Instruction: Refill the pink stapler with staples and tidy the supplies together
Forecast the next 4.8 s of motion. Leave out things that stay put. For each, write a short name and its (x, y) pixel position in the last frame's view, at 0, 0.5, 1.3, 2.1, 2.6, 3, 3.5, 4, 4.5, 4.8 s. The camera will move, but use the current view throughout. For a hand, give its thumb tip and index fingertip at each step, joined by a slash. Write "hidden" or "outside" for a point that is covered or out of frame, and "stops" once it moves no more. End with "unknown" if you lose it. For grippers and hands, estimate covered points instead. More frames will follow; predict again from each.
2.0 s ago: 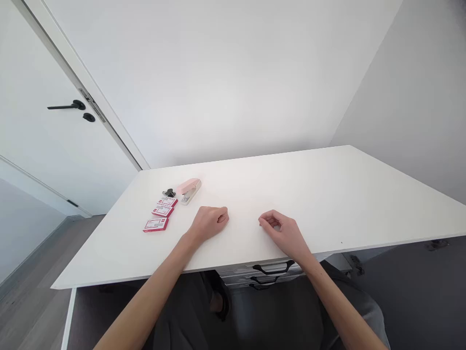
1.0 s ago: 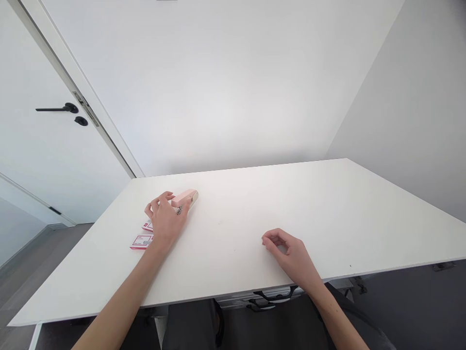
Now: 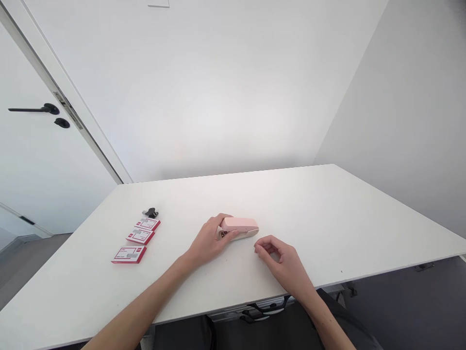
pink stapler: (239, 227) (239, 228) (234, 226) (239, 227) (246, 233) (247, 233) (247, 238) (248, 242) stops
red and white staple box: (129, 255) (129, 255) (129, 255) (129, 255) (129, 255) (129, 255) (129, 255) (130, 258) (175, 267) (205, 263)
left hand: (236, 230)/(234, 223) (237, 236)/(233, 224) (238, 234)/(233, 236) (241, 245)/(232, 238) (241, 245)/(236, 238) (232, 229)/(230, 227) (193, 235)/(190, 225) (143, 263)/(130, 246) (172, 276)/(166, 254) (204, 274)/(196, 250)
right hand: (258, 245)/(256, 252) (255, 234)/(255, 228) (237, 230)/(236, 223) (246, 221)/(242, 221) (271, 233)/(271, 219) (269, 236)/(266, 227) (269, 237)/(268, 227) (290, 222)/(289, 215) (258, 271)/(251, 270) (231, 269)/(223, 266)

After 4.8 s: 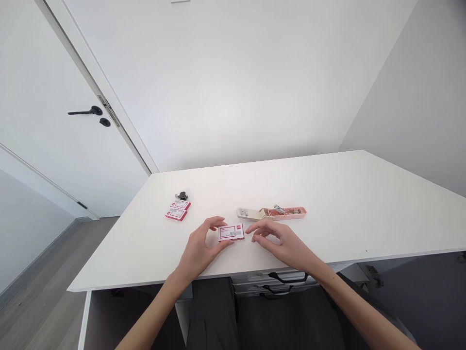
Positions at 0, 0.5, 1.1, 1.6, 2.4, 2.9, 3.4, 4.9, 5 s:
red and white staple box: (231, 232) (234, 236) (241, 233) (244, 230) (245, 234) (243, 240) (231, 226) (177, 226) (177, 226)
left hand: (231, 240)/(223, 221) (236, 245)/(228, 226) (232, 241)/(231, 227) (231, 241)/(233, 229) (232, 240)/(230, 235) (235, 246)/(230, 244) (223, 229)/(225, 227) (242, 203)/(241, 201) (244, 206)/(242, 204)
right hand: (255, 236)/(248, 234) (253, 241)/(248, 236) (253, 233)/(253, 227) (258, 231)/(256, 228) (257, 232)/(254, 228) (255, 237)/(253, 234) (255, 236)/(252, 226) (246, 247)/(240, 239) (241, 248)/(235, 239)

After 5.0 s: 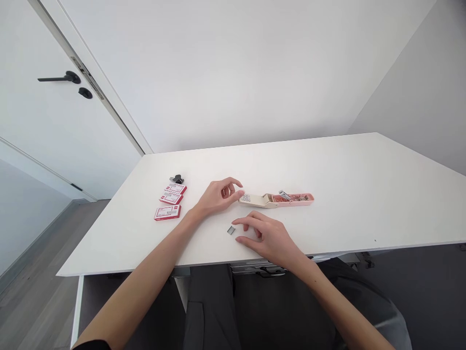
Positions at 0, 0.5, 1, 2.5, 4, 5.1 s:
small silver strip of staples: (232, 230) (233, 231) (261, 203) (271, 186) (299, 167) (285, 192)
right hand: (239, 236)/(234, 226) (235, 230)/(235, 232) (263, 201)/(261, 207) (296, 185)/(294, 187) (296, 162)/(294, 169) (286, 191)/(289, 198)

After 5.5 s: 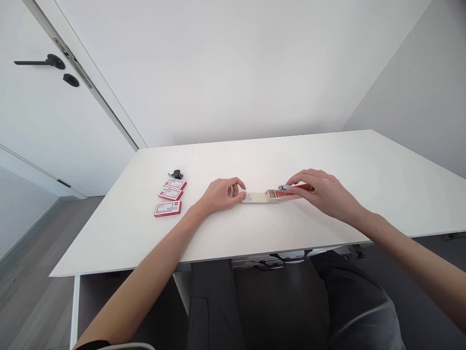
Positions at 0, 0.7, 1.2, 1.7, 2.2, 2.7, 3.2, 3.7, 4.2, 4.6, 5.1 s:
pink stapler: (278, 195) (278, 197) (278, 197) (278, 197) (280, 196) (278, 195) (259, 189) (252, 191) (267, 196) (267, 197) (270, 197)
left hand: (243, 194)/(243, 192) (243, 194)/(243, 193) (243, 194)/(244, 193) (243, 195)/(243, 193) (243, 195)/(244, 194) (244, 193)/(244, 195) (244, 192)/(243, 194) (242, 192)/(241, 194) (236, 183)/(238, 185) (220, 198)/(221, 198) (178, 211)/(154, 201)
right hand: (288, 186)/(289, 192) (291, 189)/(291, 195) (291, 188)/(290, 193) (286, 190)/(289, 195) (306, 197)/(305, 186) (294, 185)/(294, 175) (254, 187)/(257, 184) (254, 196)/(247, 184) (271, 219)/(274, 200) (280, 218)/(274, 204) (291, 204)/(285, 202)

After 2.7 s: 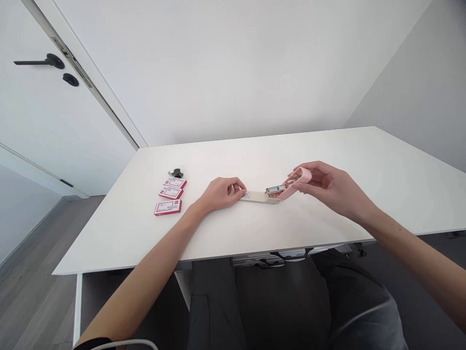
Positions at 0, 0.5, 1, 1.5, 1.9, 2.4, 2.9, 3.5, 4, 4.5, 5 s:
pink stapler: (278, 193) (259, 187) (253, 189) (268, 194) (270, 195) (276, 196) stops
red and white staple box: (167, 207) (167, 207) (167, 207) (167, 207) (167, 207) (166, 208) (267, 212) (282, 212) (298, 220) stops
pair of red and white staple boxes: (173, 189) (173, 189) (173, 189) (173, 189) (173, 189) (173, 189) (173, 189) (173, 189) (173, 189) (172, 185) (210, 198)
left hand: (244, 191)/(244, 193) (245, 191)/(244, 192) (242, 190)/(241, 192) (236, 182)/(238, 183) (220, 196)/(221, 197) (178, 209)/(155, 200) (253, 221)/(245, 190) (251, 218)/(243, 189) (242, 212)/(236, 190) (184, 187)/(161, 176) (216, 203)/(201, 182)
right hand: (295, 183)/(294, 173) (254, 185)/(257, 182) (254, 194)/(247, 182) (271, 218)/(274, 198) (281, 216)/(275, 202) (291, 202)/(285, 200) (288, 206)/(282, 204) (285, 211)/(279, 208) (287, 205)/(281, 208) stops

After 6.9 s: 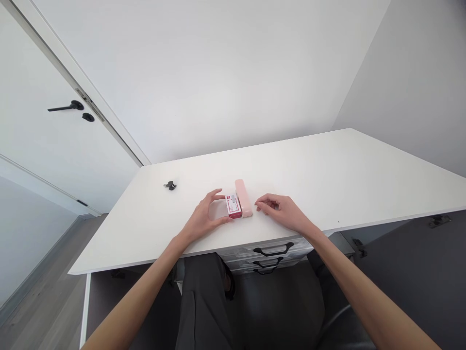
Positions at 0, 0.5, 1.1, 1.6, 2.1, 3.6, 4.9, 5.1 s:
pink stapler: (243, 197) (243, 197) (243, 197) (243, 197) (243, 197) (243, 197) (256, 195) (263, 193)
red and white staple box: (234, 213) (234, 213) (234, 213) (234, 213) (234, 213) hidden (244, 212) (252, 210)
pair of red and white staple boxes: (233, 204) (234, 203) (234, 203) (234, 203) (234, 203) (234, 203) (247, 202) (255, 200)
black binder clip: (170, 185) (170, 185) (170, 185) (170, 185) (179, 186) (227, 192) (237, 192) (244, 189)
left hand: (232, 219)/(223, 190) (227, 216)/(220, 194) (225, 221)/(227, 197) (183, 195)/(173, 183) (184, 198)/(176, 180) (193, 187)/(192, 178) (190, 183)/(193, 178) (190, 183)/(193, 178)
right hand: (258, 203)/(256, 208) (259, 204)/(256, 209) (259, 204)/(256, 209) (259, 203)/(257, 209) (259, 203)/(257, 208) (225, 213)/(221, 215) (204, 202)/(218, 186) (211, 199)/(224, 184)

